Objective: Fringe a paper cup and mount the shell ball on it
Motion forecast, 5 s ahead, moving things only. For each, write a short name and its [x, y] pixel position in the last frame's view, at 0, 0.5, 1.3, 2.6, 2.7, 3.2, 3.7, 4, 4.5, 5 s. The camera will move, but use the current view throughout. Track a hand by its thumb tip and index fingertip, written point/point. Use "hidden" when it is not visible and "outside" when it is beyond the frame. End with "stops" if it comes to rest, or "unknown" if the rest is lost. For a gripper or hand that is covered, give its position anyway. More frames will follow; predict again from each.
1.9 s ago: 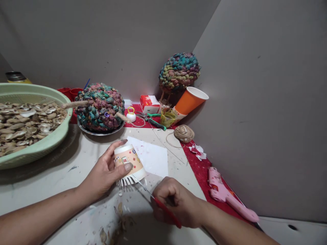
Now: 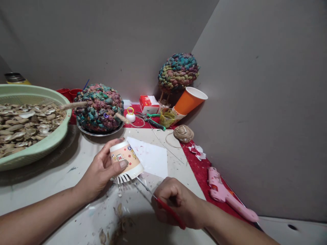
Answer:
red-handled scissors: [158, 200] [159, 202] [162, 200] [166, 194] [166, 194] [161, 201] [152, 197] [150, 197] [150, 201] [159, 196]
left hand: [127, 161]/[124, 142] [128, 165]/[125, 142] [129, 171]/[126, 143] [132, 175]/[126, 141] [132, 175]/[126, 141] [130, 163]/[129, 146] [131, 161]/[125, 145] [133, 165]/[126, 146] stops
right hand: [152, 225]/[172, 219] [154, 226]/[175, 216] [159, 215]/[170, 222] [173, 200]/[187, 211] [173, 200]/[187, 212] [159, 217]/[180, 211] [160, 200]/[164, 202] [158, 199]/[161, 200] [160, 212]/[170, 211] [157, 212]/[173, 215]

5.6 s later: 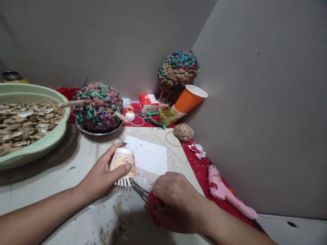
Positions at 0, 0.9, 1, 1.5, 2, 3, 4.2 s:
fringed printed paper cup: [123, 165] [123, 166] [123, 166] [120, 155] [118, 153] [124, 152] [128, 152]
red-handled scissors: [149, 199] [147, 199] [147, 199] [153, 200] [154, 192] [159, 185] [160, 183]
left hand: [131, 162]/[126, 147] [131, 163]/[126, 148] [131, 163]/[126, 148] [122, 149]/[124, 142] [115, 147]/[119, 142] [115, 149]/[119, 137] [118, 144]/[121, 141]
right hand: [157, 204]/[161, 206] [156, 201]/[158, 205] [156, 201]/[158, 206] [157, 212]/[172, 210] [149, 214]/[172, 207] [158, 200]/[166, 203] [161, 197]/[163, 204]

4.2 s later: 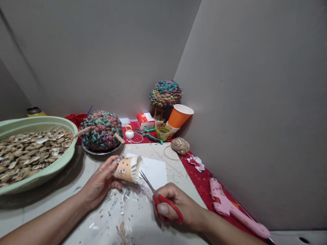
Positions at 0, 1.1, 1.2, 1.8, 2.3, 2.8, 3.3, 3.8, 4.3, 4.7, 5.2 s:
fringed printed paper cup: [129, 169] [134, 180] [129, 174] [127, 172] [127, 175] stops
red-handled scissors: [157, 197] [153, 218] [152, 217] [154, 212] [153, 214] [154, 214] [154, 214] [156, 212] [156, 214] [156, 213] [156, 211]
left hand: [120, 162]/[122, 159] [129, 175]/[129, 165] [124, 170]/[125, 161] [121, 164]/[120, 156] [124, 166]/[121, 159] [122, 165]/[120, 157] [125, 166]/[121, 157] [127, 171]/[124, 159] [129, 173]/[126, 161] stops
right hand: [157, 209]/[163, 221] [150, 240]/[168, 230] [150, 239]/[169, 230] [151, 234]/[171, 226] [149, 232]/[169, 228] [152, 235]/[170, 226] [150, 232]/[170, 229] [146, 231]/[171, 230] [152, 237]/[170, 229] [151, 236]/[171, 226] [148, 234]/[173, 226]

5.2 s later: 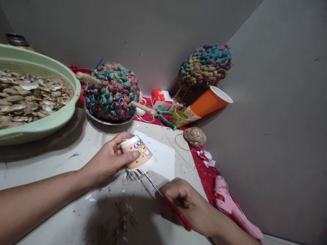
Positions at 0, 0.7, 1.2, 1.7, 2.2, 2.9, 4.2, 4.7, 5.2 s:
fringed printed paper cup: [138, 154] [139, 158] [139, 159] [138, 154] [138, 153] [138, 154] [140, 157] [141, 158] [142, 161]
red-handled scissors: [164, 198] [164, 200] [163, 201] [166, 201] [166, 200] [166, 200] [169, 202] [170, 204] [171, 205]
left hand: [142, 152]/[135, 138] [142, 156]/[137, 141] [144, 158]/[137, 142] [142, 151]/[136, 138] [141, 149]/[136, 136] [141, 151]/[136, 139] [144, 158]/[137, 140] [144, 161]/[140, 139] [146, 165]/[140, 141]
right hand: [154, 221]/[182, 217] [156, 225]/[181, 218] [157, 234]/[183, 220] [157, 228]/[181, 221] [158, 231]/[182, 219] [157, 230]/[181, 220] [163, 222]/[185, 222] [164, 230]/[184, 222] [169, 228]/[191, 221]

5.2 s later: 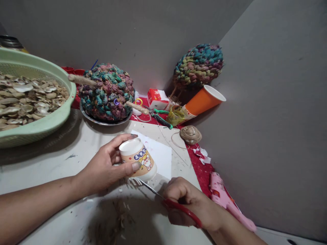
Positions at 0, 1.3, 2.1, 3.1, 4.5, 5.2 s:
fringed printed paper cup: [138, 160] [138, 160] [137, 158] [129, 160] [128, 161] [130, 152]
red-handled scissors: [167, 202] [169, 202] [171, 204] [152, 196] [149, 198] [158, 199]
left hand: [142, 164]/[136, 141] [143, 166]/[137, 139] [140, 158]/[135, 139] [140, 155]/[130, 143] [138, 155]/[130, 146] [135, 145]/[126, 135]
right hand: [166, 224]/[187, 218] [176, 218]/[185, 223] [181, 221]/[184, 225] [162, 206]/[165, 210] [156, 205]/[160, 212] [158, 218]/[178, 213]

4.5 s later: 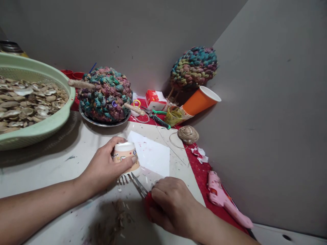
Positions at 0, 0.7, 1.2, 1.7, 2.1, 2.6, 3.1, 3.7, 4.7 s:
fringed printed paper cup: [127, 161] [128, 152] [129, 155] [130, 155] [130, 156] [130, 156] [132, 159] [133, 161] [130, 156]
red-handled scissors: [147, 197] [156, 197] [157, 197] [157, 198] [157, 198] [159, 198] [160, 200] [161, 201] [163, 202]
left hand: [136, 155]/[128, 147] [133, 145]/[125, 135] [134, 149]/[127, 137] [133, 149]/[128, 138] [134, 150]/[128, 140] [135, 151]/[129, 139] [137, 153]/[131, 142] [138, 157]/[132, 143] [133, 149]/[129, 138]
right hand: [154, 204]/[159, 210] [156, 216]/[175, 211] [153, 215]/[175, 210] [155, 216]/[176, 209] [154, 217]/[177, 210] [154, 221]/[181, 210] [154, 222]/[179, 212] [155, 225]/[181, 212] [159, 224]/[180, 214]

